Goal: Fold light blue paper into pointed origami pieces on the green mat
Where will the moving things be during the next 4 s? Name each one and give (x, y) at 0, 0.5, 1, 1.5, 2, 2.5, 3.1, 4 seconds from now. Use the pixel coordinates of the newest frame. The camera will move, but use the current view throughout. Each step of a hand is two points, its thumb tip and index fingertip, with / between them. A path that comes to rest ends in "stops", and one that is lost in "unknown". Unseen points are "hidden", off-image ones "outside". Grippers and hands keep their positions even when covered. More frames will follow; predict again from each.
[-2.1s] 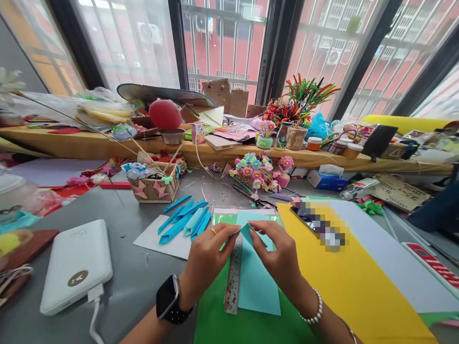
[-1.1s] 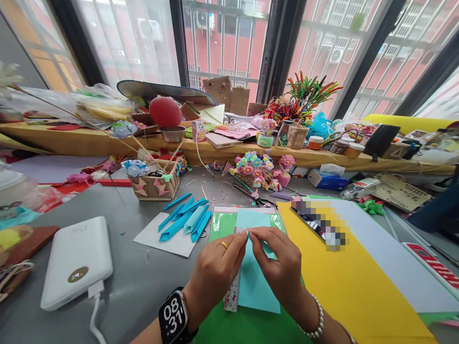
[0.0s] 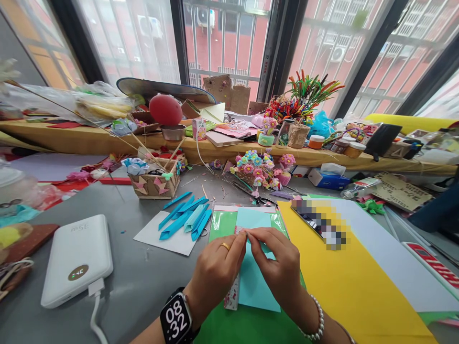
small light blue paper square: (247, 241) (246, 245) (250, 264) (250, 266) (250, 266) (249, 255) (247, 259) (245, 250)
left hand: (244, 244)/(250, 238) (242, 238)/(245, 234) (241, 231)/(243, 237) (243, 233)/(243, 237) (243, 233)/(244, 236) (244, 234)/(241, 233) (241, 231)/(238, 233) (241, 229)/(227, 220)
right hand: (253, 238)/(244, 236) (252, 237)/(245, 232) (251, 231)/(251, 238) stops

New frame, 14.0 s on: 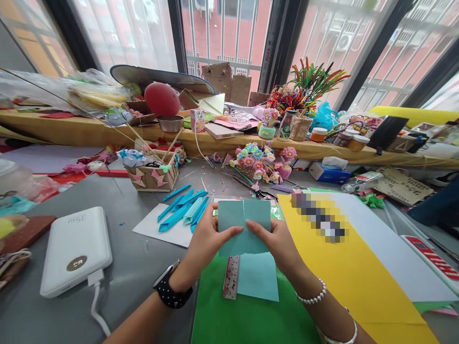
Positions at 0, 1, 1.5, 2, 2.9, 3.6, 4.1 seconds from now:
small light blue paper square: (244, 227) (243, 225) (245, 227) (243, 226) (244, 223) (245, 224) (242, 216)

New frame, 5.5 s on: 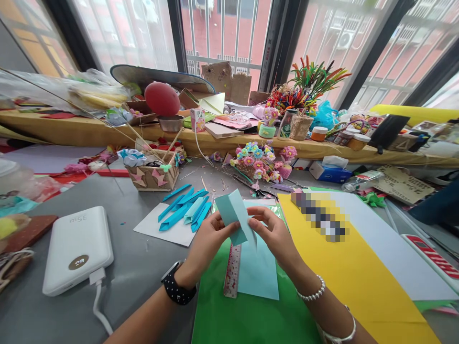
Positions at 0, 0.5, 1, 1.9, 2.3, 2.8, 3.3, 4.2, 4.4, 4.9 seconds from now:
small light blue paper square: (236, 217) (239, 218) (241, 223) (242, 221) (232, 224) (240, 222) (244, 231) (243, 229) (242, 229) (242, 222)
left hand: (242, 222)/(242, 213) (232, 215)/(224, 191) (236, 225)/(243, 226) (234, 222)/(239, 224) (229, 210)/(230, 214) (247, 234)/(240, 201) (255, 242)/(253, 210) (254, 241)/(250, 209) (254, 241)/(251, 210) (247, 230)/(243, 206)
right hand: (250, 222)/(246, 214) (252, 222)/(249, 225) (247, 226)/(241, 224) (255, 220)/(249, 218) (255, 217)/(251, 218) (252, 221)/(251, 228) (251, 232)/(252, 237) (255, 223)/(250, 233) (254, 220)/(249, 230) (255, 218)/(253, 227)

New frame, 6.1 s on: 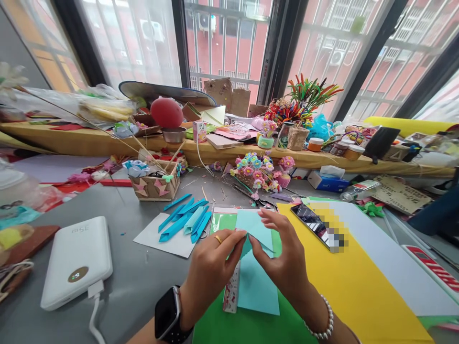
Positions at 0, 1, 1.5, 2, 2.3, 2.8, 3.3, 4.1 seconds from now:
small light blue paper square: (250, 236) (248, 248) (249, 251) (250, 269) (249, 268) (248, 272) (249, 273) (249, 260)
left hand: (241, 243)/(246, 234) (243, 243)/(245, 240) (241, 243)/(243, 241) (242, 238)/(244, 240) (242, 238)/(243, 238) (242, 240)/(243, 246) (243, 239)/(244, 244) (245, 235)/(240, 229)
right hand: (257, 238)/(259, 215) (254, 238)/(248, 240) (252, 237)/(246, 240) (252, 235)/(251, 242) (252, 234)/(248, 236) (250, 236)/(250, 242) (251, 233)/(249, 237) (252, 232)/(251, 238)

